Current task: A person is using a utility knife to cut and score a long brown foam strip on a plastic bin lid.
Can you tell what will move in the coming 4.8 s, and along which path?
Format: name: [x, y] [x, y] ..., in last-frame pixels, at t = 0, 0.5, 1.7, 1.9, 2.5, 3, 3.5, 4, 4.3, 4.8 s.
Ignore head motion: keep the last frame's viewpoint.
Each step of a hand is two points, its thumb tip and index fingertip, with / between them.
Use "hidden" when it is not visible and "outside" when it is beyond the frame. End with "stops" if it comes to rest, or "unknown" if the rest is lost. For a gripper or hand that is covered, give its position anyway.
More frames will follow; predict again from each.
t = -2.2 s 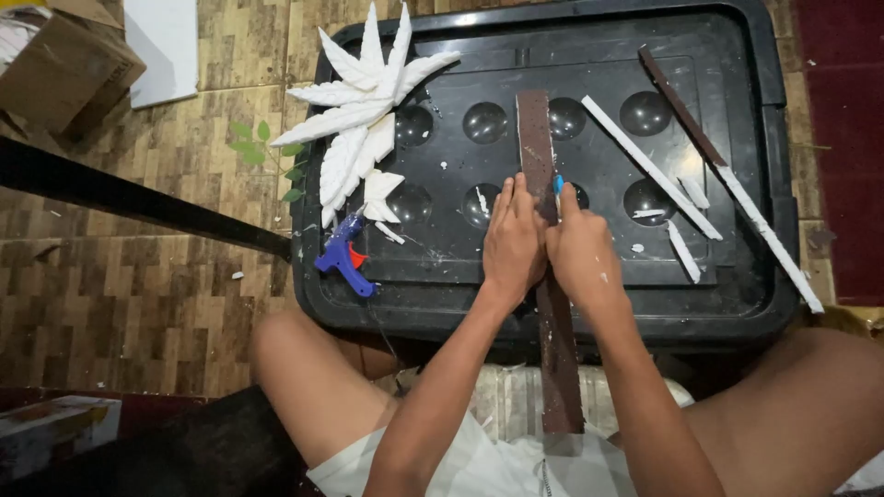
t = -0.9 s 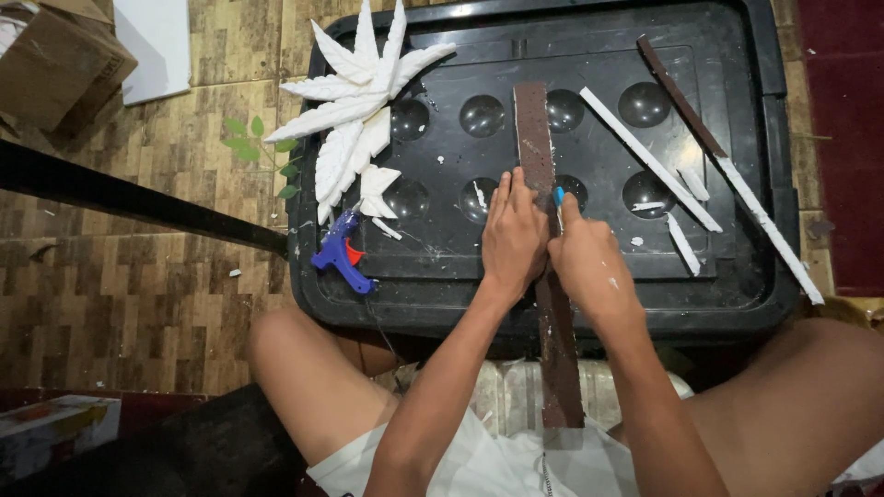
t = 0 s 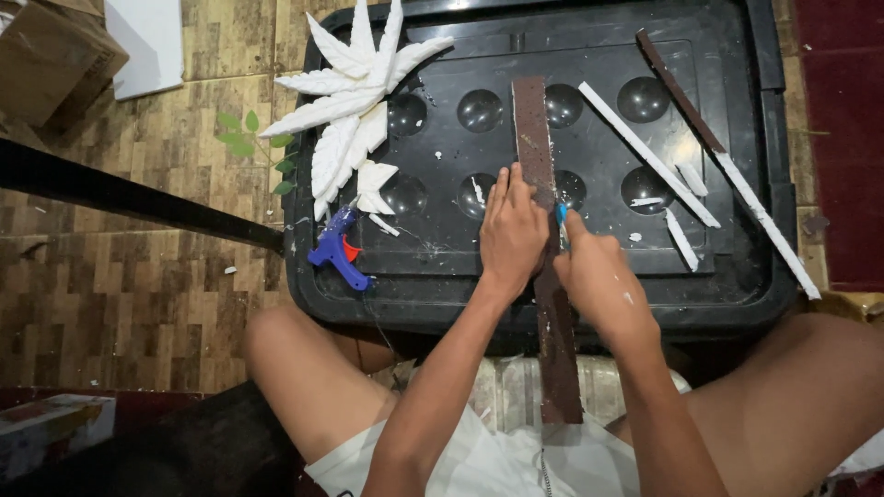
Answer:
long brown foam strip: [546, 251] [546, 252] [547, 249] [548, 250] [551, 250] [551, 249] [550, 254] [560, 276] [530, 275] [573, 267]
blue utility knife: [562, 217] [565, 230] [572, 254] [573, 261] [579, 280] [588, 298] [626, 241] [713, 276] stops
short ragged white foam offcut: hidden hidden hidden hidden hidden hidden hidden [599, 271] [678, 228] [741, 170]
left hand: [527, 204]/[528, 188] [527, 204]/[529, 195] [531, 202]/[531, 193] [532, 202]/[532, 193] [532, 203]/[533, 194] [534, 206]/[521, 175] [584, 282]/[522, 228] [572, 355]/[537, 290] [542, 350]/[507, 290] [560, 377]/[531, 312]
right hand: [567, 260]/[570, 217] [570, 271]/[574, 228] [576, 301]/[579, 254] [578, 306]/[580, 260] [578, 318]/[581, 269] [583, 347]/[588, 295] [629, 270]/[640, 241] [589, 238]/[578, 235] [678, 178]/[659, 173] [636, 189]/[606, 193]

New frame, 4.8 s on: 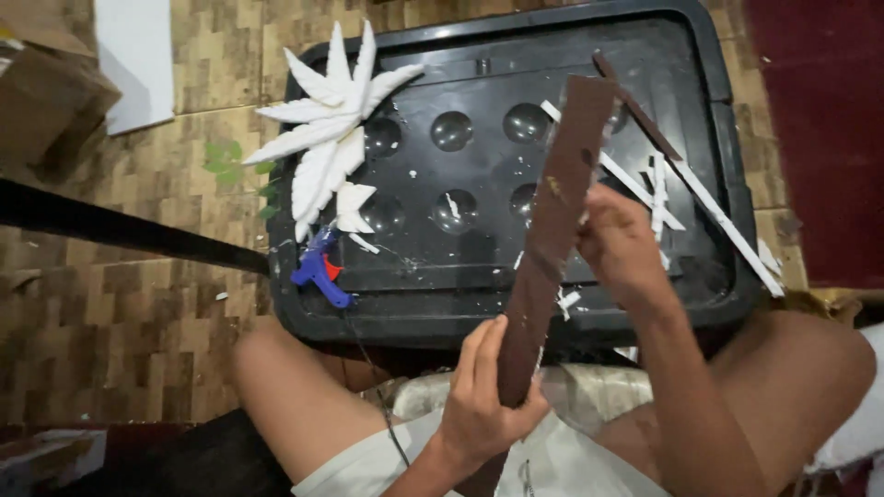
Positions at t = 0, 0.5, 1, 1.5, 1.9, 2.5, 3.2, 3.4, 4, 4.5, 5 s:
long brown foam strip: [540, 276] [561, 283] [562, 284] [563, 284] [574, 289] [583, 292] [592, 287] [590, 287] [601, 290] [601, 289] [586, 289]
left hand: [533, 384]/[500, 321] [541, 396]/[518, 331] [539, 401]/[520, 330] [543, 397]/[522, 330] [549, 404]/[528, 336] [554, 408]/[535, 340] [550, 413]/[539, 339] [549, 414]/[540, 341] [553, 411]/[540, 344] [551, 413]/[542, 345] [544, 405]/[533, 335]
right hand: [595, 200]/[570, 205] [604, 232]/[611, 240] [614, 236]/[604, 230] [622, 217]/[612, 220] [646, 205]/[629, 226] [664, 187]/[647, 217] [682, 153]/[688, 110] [689, 148]/[686, 112] [733, 140]/[715, 132] [727, 145]/[709, 126] [686, 173]/[654, 180]

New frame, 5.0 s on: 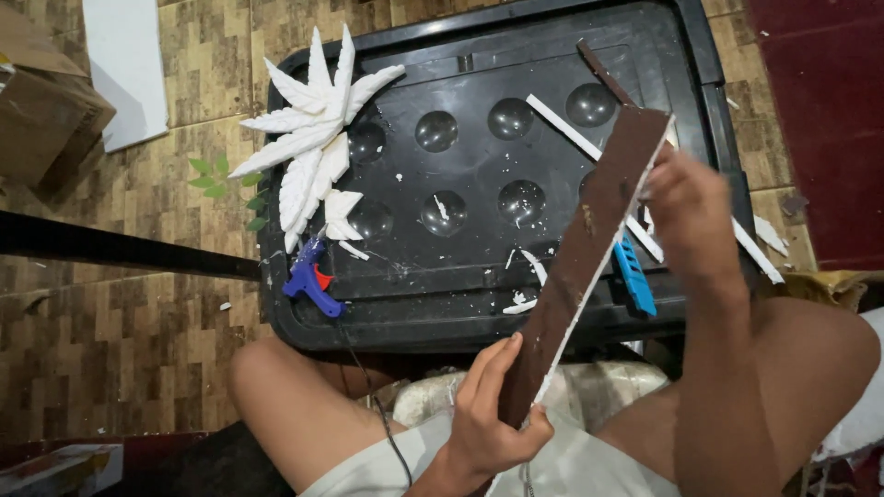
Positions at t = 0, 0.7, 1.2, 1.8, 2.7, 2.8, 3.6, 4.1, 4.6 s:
long brown foam strip: [569, 290] [554, 287] [512, 276] [483, 238] [468, 220] [467, 218] [463, 198] [462, 196] [465, 207]
blue utility knife: [631, 269] [631, 269] [631, 269] [631, 269] [619, 261] [617, 259] [595, 259] stops
left hand: [534, 410]/[519, 339] [530, 407]/[515, 336] [530, 360]/[487, 302] [489, 280]/[468, 251] [460, 253]/[452, 231] [458, 253]/[450, 230] stops
right hand: [662, 168]/[634, 176] [604, 238]/[599, 239] [570, 233]/[543, 202] [506, 260]/[496, 263] [621, 274]/[638, 252] [625, 273]/[642, 254] [604, 271]/[615, 251] [600, 273]/[610, 250] [599, 269]/[607, 248]

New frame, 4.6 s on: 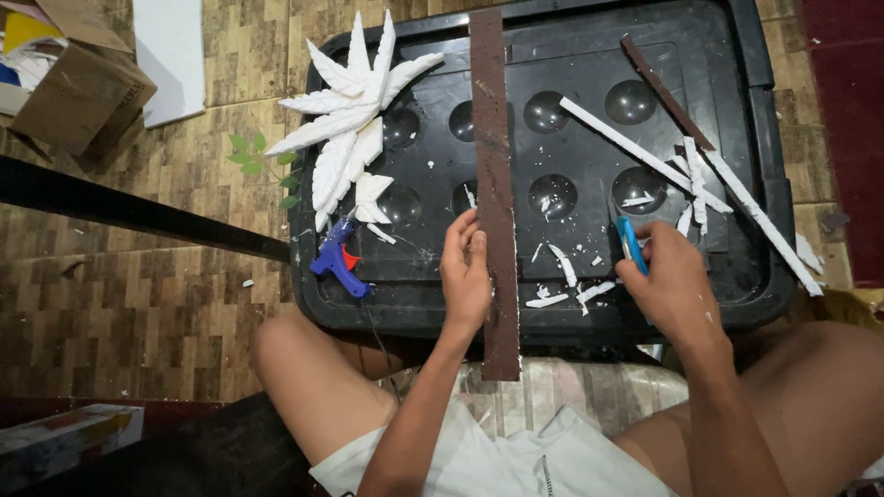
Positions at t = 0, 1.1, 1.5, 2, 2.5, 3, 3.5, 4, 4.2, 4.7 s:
long brown foam strip: [495, 195] [402, 245] [399, 256] [400, 258] [403, 261] [415, 268] stops
blue utility knife: [631, 246] [617, 249] [591, 258] [583, 251] [577, 240] [572, 234] [566, 231] [568, 234] [568, 239] [575, 261]
left hand: [480, 237]/[475, 213] [453, 246]/[417, 240] [455, 251]/[417, 246] [453, 252]/[421, 249] [455, 256]/[432, 259] [555, 246]/[550, 226] [555, 245]/[548, 219] stops
right hand: [629, 265]/[638, 245] [610, 266]/[616, 232] [588, 277]/[591, 242] [581, 269]/[586, 233] [578, 266]/[580, 237] [579, 265]/[581, 234] [575, 271]/[578, 235] [579, 271]/[578, 233] [582, 276]/[579, 235] [584, 297]/[583, 253]

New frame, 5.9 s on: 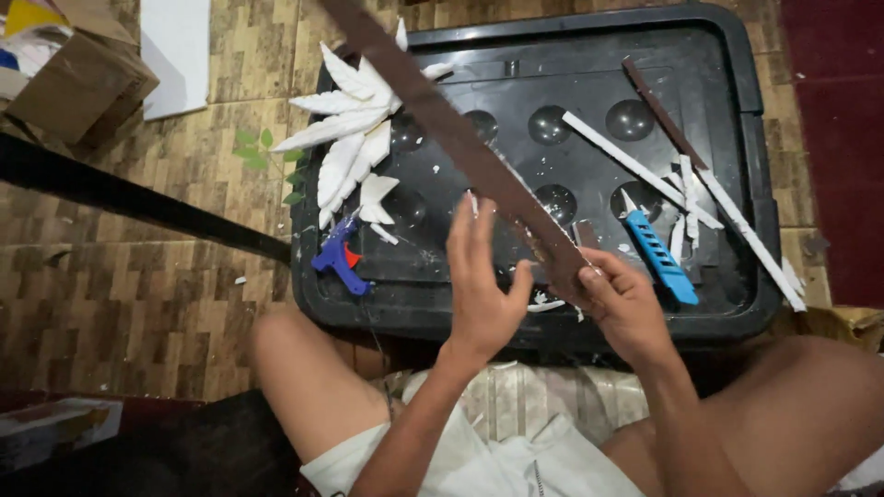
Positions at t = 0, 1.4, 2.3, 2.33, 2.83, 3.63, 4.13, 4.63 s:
long brown foam strip: [456, 135] [456, 134] [470, 148] [475, 147] [508, 261] [459, 315] [457, 300] [434, 292]
blue utility knife: [658, 254] [658, 254] [658, 254] [658, 254] [658, 254] [658, 254] [652, 237] [638, 239]
left hand: [524, 258]/[490, 196] [513, 257]/[498, 239] [497, 253]/[494, 242] [496, 258]/[495, 247] [490, 370]/[486, 341] [384, 406]/[382, 351] [372, 343]/[378, 290] [370, 273]/[343, 290]
right hand: [584, 268]/[570, 247] [552, 281]/[549, 303] [508, 312]/[524, 304] [514, 312]/[529, 305] [583, 337]/[597, 313] [675, 262]/[685, 245] [661, 264]/[671, 237] [644, 260]/[643, 242]

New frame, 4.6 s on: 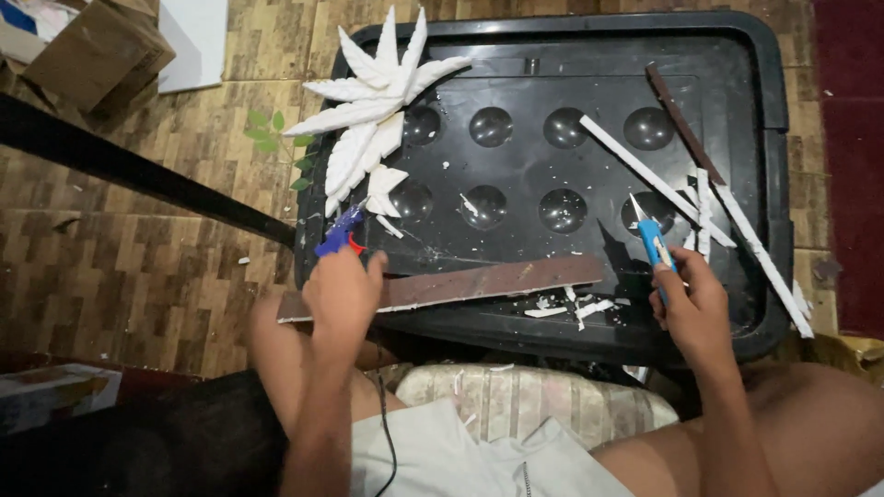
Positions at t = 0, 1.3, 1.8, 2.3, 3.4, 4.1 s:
long brown foam strip: [442, 289] [461, 279] [505, 316] [639, 297] [563, 321] [539, 277]
blue utility knife: [656, 250] [652, 253] [671, 258] [823, 277] [735, 265] [709, 260]
blue hot glue gun: [340, 240] [348, 234] [348, 234] [348, 234] [348, 234] [334, 210]
left hand: [379, 265]/[351, 281] [463, 297]/[431, 267] [518, 339]/[486, 301] [417, 337]/[374, 299] [361, 255]/[330, 280] [342, 235]/[324, 228]
right hand: [661, 271]/[660, 253] [648, 267]/[659, 253] [648, 275]/[678, 256] [774, 273]/[829, 272] [701, 272]/[746, 260] [664, 271]/[706, 265]

